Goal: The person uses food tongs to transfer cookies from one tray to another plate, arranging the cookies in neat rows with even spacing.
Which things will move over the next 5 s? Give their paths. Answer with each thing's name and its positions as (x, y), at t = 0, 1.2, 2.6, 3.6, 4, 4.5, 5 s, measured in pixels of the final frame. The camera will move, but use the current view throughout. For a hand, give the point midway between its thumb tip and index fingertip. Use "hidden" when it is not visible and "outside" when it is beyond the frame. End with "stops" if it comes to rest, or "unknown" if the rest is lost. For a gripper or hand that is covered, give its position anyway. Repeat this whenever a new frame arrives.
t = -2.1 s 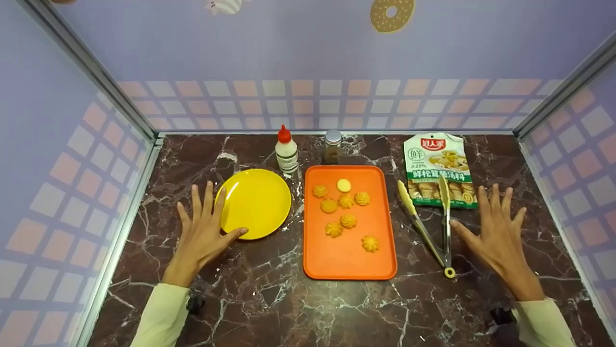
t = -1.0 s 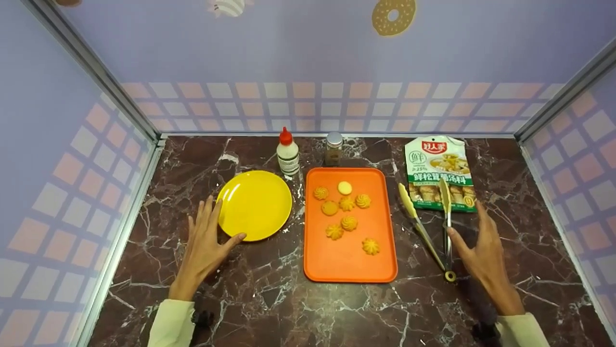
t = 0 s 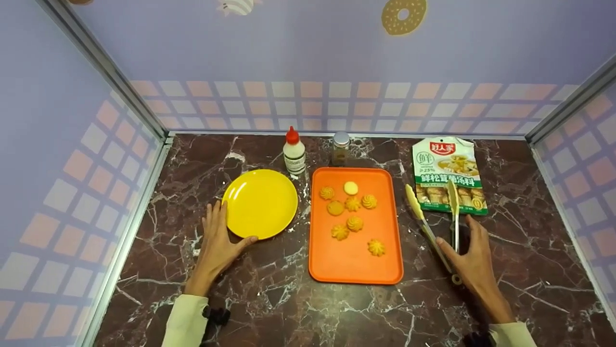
metal tongs with yellow tips: (441, 230) (441, 229) (447, 232) (456, 223) (449, 224) (440, 233) (433, 245)
right hand: (450, 224) (438, 229) (444, 233) (458, 223) (456, 226) (448, 234) (442, 244)

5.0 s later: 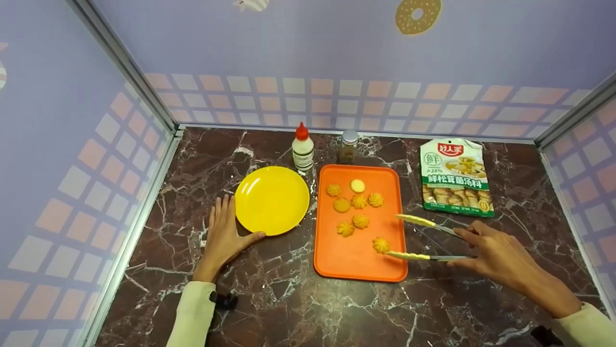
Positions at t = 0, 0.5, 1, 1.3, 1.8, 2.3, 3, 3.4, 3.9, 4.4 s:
metal tongs with yellow tips: (439, 244) (432, 248) (428, 248) (428, 247) (423, 245) (409, 236) (383, 217) (374, 208) (361, 205) (345, 203)
golden ridged cookie: (381, 245) (381, 245) (381, 245) (381, 244) (375, 239) (361, 230) (338, 209) (328, 200) (317, 195) (303, 195)
right hand: (448, 243) (438, 248) (435, 249) (435, 248) (428, 244) (413, 235) (388, 216) (377, 208) (365, 205) (349, 202)

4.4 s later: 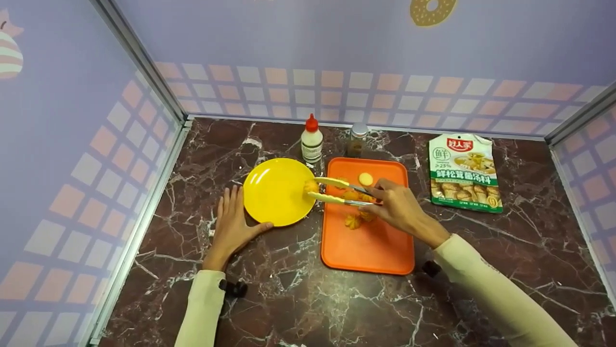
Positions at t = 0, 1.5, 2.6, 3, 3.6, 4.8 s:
metal tongs with yellow tips: (353, 196) (326, 185) (315, 178) (314, 180) (313, 179) (344, 182)
golden ridged cookie: (311, 187) (285, 178) (277, 172) (275, 176) stops
right hand: (357, 195) (327, 186) (317, 174) (313, 179) (316, 177) (348, 183)

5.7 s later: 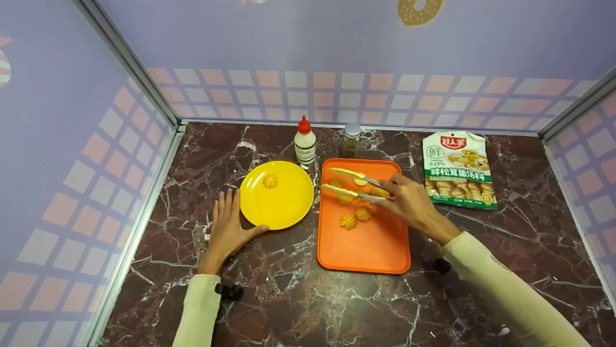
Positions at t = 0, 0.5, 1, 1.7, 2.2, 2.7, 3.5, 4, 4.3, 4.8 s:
metal tongs with yellow tips: (367, 190) (383, 189) (400, 185) (417, 192) (420, 201) (420, 204) (417, 203) (417, 203) (416, 203) (416, 197)
right hand: (372, 191) (389, 189) (407, 188) (423, 194) (426, 201) (426, 206) (422, 202) (420, 204) (420, 205) (422, 198)

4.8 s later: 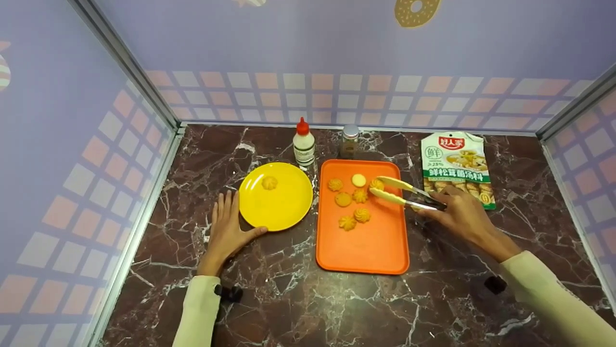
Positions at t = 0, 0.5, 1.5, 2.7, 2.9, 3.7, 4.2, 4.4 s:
metal tongs with yellow tips: (415, 198) (403, 196) (374, 194) (343, 189) (338, 189) (325, 189) stops
golden ridged cookie: (376, 186) (364, 184) (335, 182) (306, 181) (301, 182) (287, 184) stops
right hand: (420, 199) (409, 196) (378, 195) (346, 188) (341, 187) (326, 188) stops

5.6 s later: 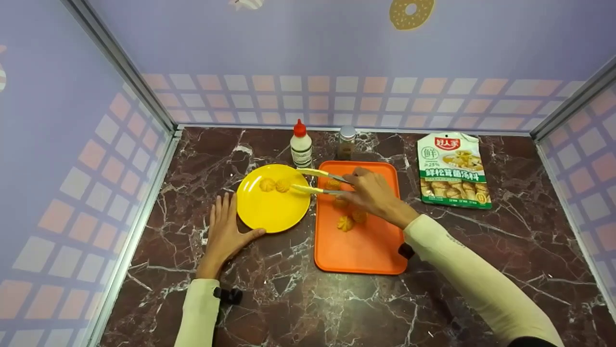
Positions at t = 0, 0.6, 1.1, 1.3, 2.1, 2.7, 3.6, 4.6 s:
metal tongs with yellow tips: (333, 185) (351, 184) (368, 184) (373, 184) (390, 184) (395, 183) (396, 189) (396, 190)
right hand: (337, 185) (356, 185) (374, 184) (380, 184) (393, 183) (398, 183) (398, 191) (398, 191)

